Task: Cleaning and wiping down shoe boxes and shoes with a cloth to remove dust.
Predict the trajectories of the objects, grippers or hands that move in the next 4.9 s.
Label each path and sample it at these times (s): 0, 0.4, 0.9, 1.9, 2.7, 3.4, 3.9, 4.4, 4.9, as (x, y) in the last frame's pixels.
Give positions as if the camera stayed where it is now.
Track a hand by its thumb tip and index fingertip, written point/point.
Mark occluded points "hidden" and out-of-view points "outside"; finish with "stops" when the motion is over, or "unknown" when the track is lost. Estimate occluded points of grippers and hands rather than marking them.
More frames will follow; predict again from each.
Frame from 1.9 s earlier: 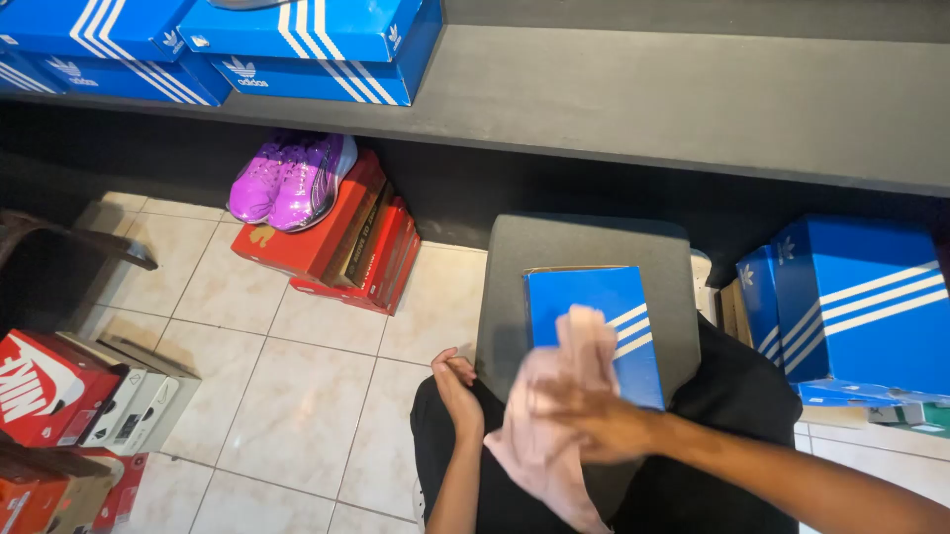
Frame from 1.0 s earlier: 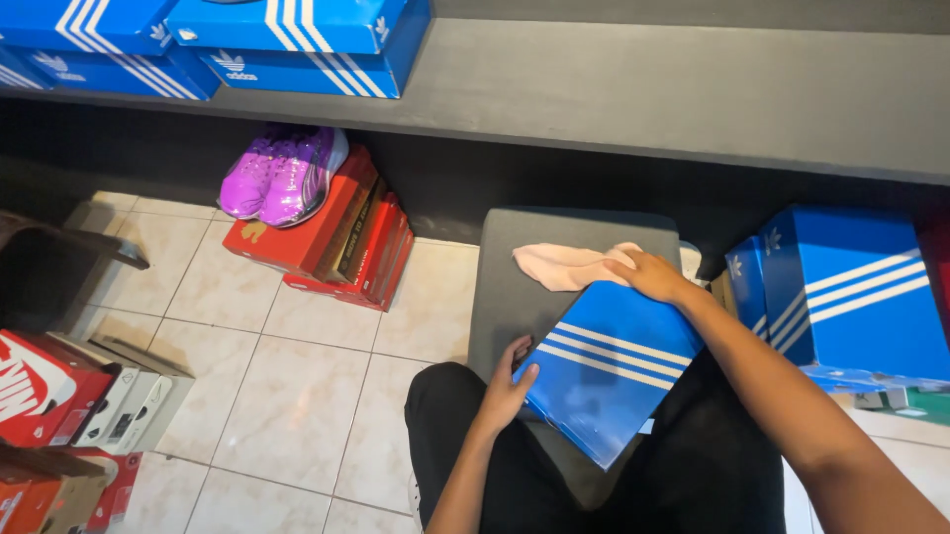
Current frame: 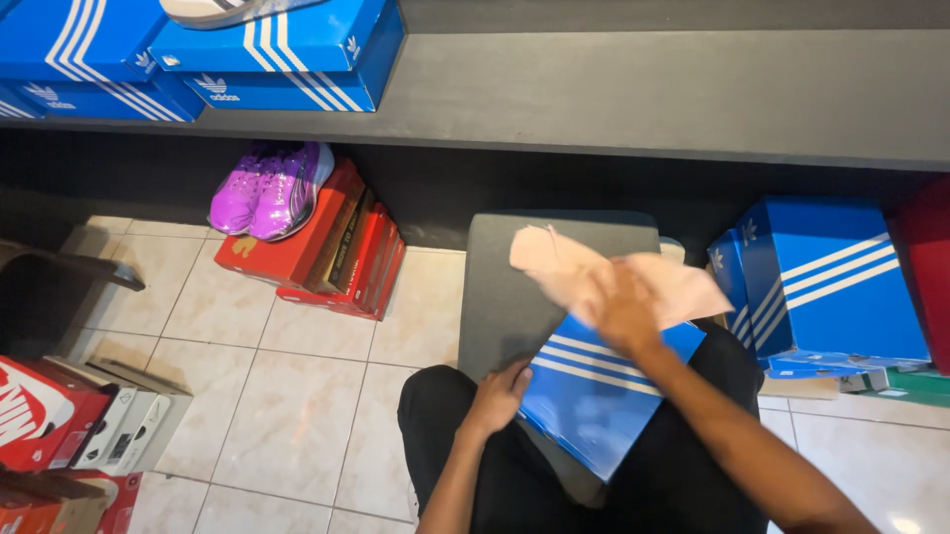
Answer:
pink cloth: (612, 282) (614, 300) (558, 273) (644, 331) (622, 330) (560, 390) (602, 263) (655, 433) (462, 310)
blue Adidas shoe box: (606, 386) (606, 409) (573, 364) (574, 363) (548, 314) (560, 308) (569, 337) (594, 370) (536, 376)
left hand: (529, 368)/(537, 359) (532, 423)/(523, 398) (521, 372)/(508, 349) (519, 374)/(509, 351) (501, 328)/(487, 313) (528, 350)/(504, 330) (523, 358)/(508, 335) (526, 394)/(536, 362) (435, 410)/(426, 377)
right hand: (590, 307)/(596, 277) (665, 311)/(654, 304) (613, 272)/(607, 265) (678, 364)/(666, 371) (623, 382)/(624, 378) (585, 380)/(589, 365) (599, 266)/(595, 243) (625, 387)/(622, 375) (459, 306)/(458, 285)

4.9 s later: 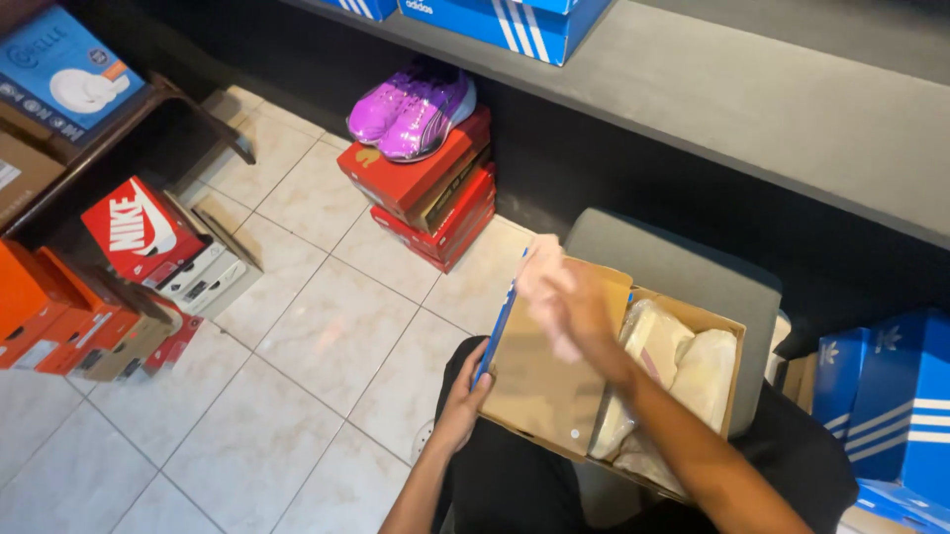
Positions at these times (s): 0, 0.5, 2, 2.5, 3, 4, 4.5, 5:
pink cloth: (546, 289) (537, 413) (590, 342) (534, 293) (560, 384) (580, 370) (545, 300) (907, 498)
blue Adidas shoe box: (612, 378) (618, 382) (613, 371) (603, 364) (611, 367) (606, 361) (609, 356) (675, 379)
left hand: (490, 368)/(489, 335) (487, 367)/(491, 341) (479, 358)/(490, 336) (471, 360)/(481, 338) (479, 361)/(489, 339) (464, 364)/(487, 341) (467, 357)/(488, 335) (651, 418)/(670, 383)
right hand: (546, 285)/(552, 265) (559, 396)/(558, 390) (575, 381)/(568, 341) (508, 330)/(503, 316) (569, 418)/(560, 422) (573, 406)/(560, 404) (511, 336)/(513, 323) outside/(918, 452)

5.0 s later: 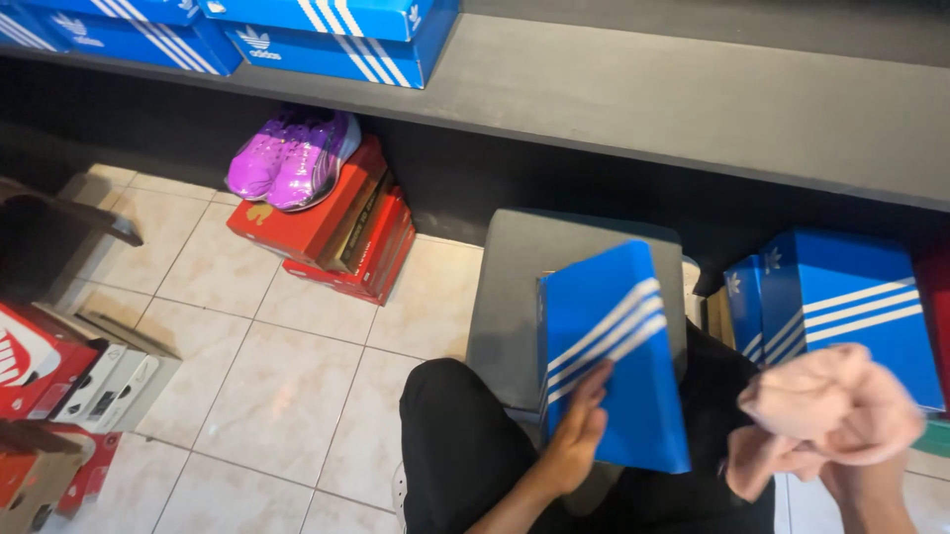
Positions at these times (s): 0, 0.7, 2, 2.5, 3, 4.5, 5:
pink cloth: (816, 412) (666, 290) hidden (863, 189) (838, 226) outside outside
blue Adidas shoe box: (612, 359) (618, 365) (668, 264) (708, 173) (735, 122) outside outside
left hand: (594, 409)/(604, 368) (575, 491)/(572, 461) unknown
right hand: (871, 419)/(815, 369) (598, 264)/(609, 267) (786, 336)/(788, 337) (870, 157)/(854, 195) (897, 163)/(898, 130) outside outside

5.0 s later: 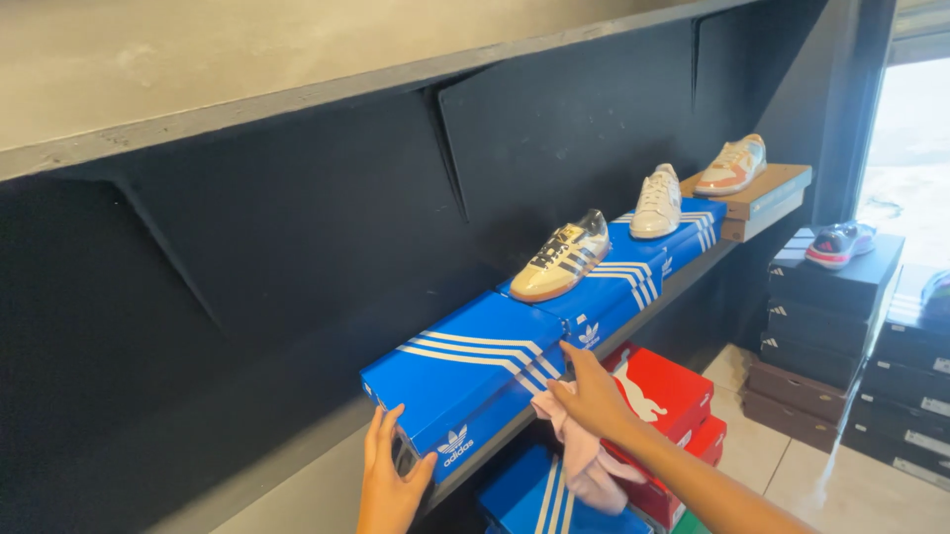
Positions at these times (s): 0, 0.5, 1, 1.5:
pink cloth: (583, 449) (597, 436) (613, 434) (633, 429)
blue Adidas shoe box: (463, 378) (466, 388) (475, 385) (483, 376)
left hand: (432, 453)/(401, 408) (435, 458)/(401, 418) (451, 454)/(419, 412) (459, 445)/(427, 402)
right hand: (549, 383)/(560, 346) (567, 370)/(597, 322) (587, 365)/(608, 315) (601, 357)/(613, 308)

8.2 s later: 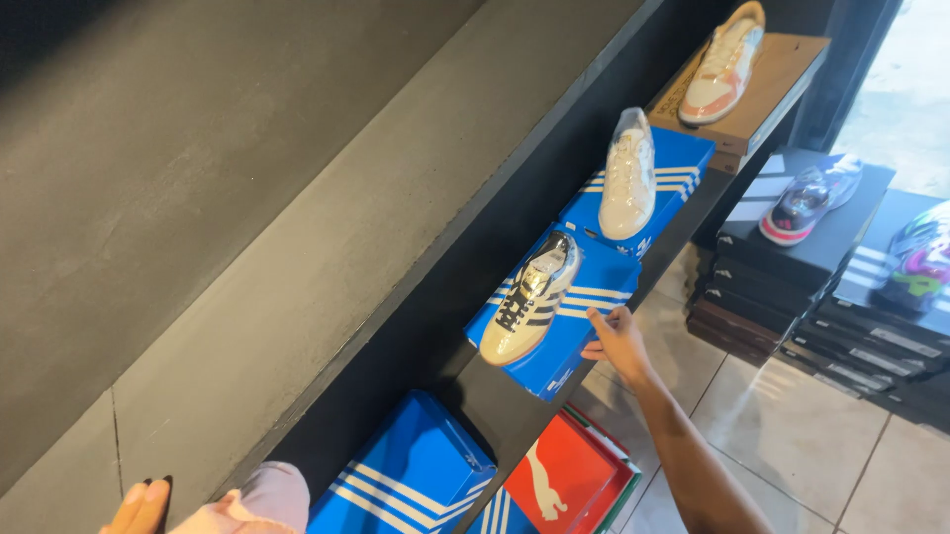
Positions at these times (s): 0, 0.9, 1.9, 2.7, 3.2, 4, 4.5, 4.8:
pink cloth: hidden (232, 525) (248, 521) outside outside outside outside outside
blue Adidas shoe box: (404, 478) (406, 476) (437, 421) (453, 422) (446, 431) (433, 496) stops
cream sneaker with pink stripes: hidden hidden hidden outside (420, 532) outside outside (393, 484)
blue Adidas shoe box: (552, 311) (565, 343) stops
right hand: (592, 305)/(603, 318) (433, 495)/(436, 501) (453, 454)/(449, 457) (439, 374)/(449, 355) (439, 362)/(456, 339) (584, 507)/(552, 437) (429, 406)/(429, 396) (428, 421)/(422, 383)

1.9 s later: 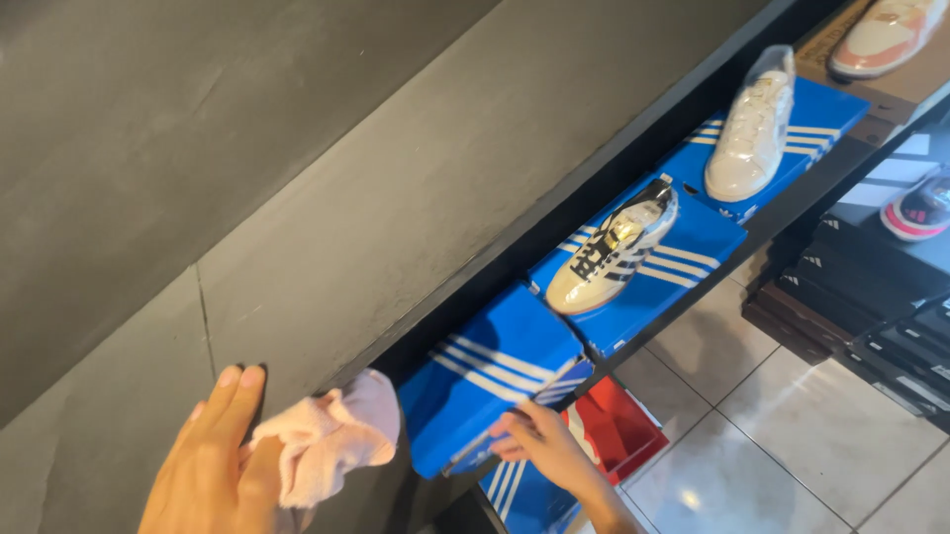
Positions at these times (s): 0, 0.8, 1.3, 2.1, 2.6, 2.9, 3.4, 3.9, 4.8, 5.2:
pink cloth: (330, 433) (388, 453) (372, 478) (397, 475) (373, 495) (374, 490) (372, 478) (420, 465) (437, 458) outside
blue Adidas shoe box: (490, 378) (502, 385) (494, 394) (486, 442) (486, 442) (486, 442) (486, 442) (520, 402) (492, 413) (492, 413)
cream sneaker with pink stripes: hidden (462, 476) (478, 464) outside (461, 471) (451, 424) (456, 401) (478, 380) stops
left hand: (270, 446)/(259, 390) (351, 457)/(349, 457) (332, 480)/(331, 482) (372, 474)/(358, 461) (355, 501)/(333, 482) (356, 493)/(335, 476) (348, 481)/(324, 478) (396, 465)/(368, 464) (411, 457)/(393, 438) outside
right hand: (503, 410)/(499, 414) (491, 339)/(500, 322) (491, 328)/(507, 309) (636, 466)/(605, 399) (482, 365)/(482, 357) (479, 381)/(474, 346) (482, 338)/(475, 342) (526, 398)/(543, 406) (560, 432)/(558, 428) outside

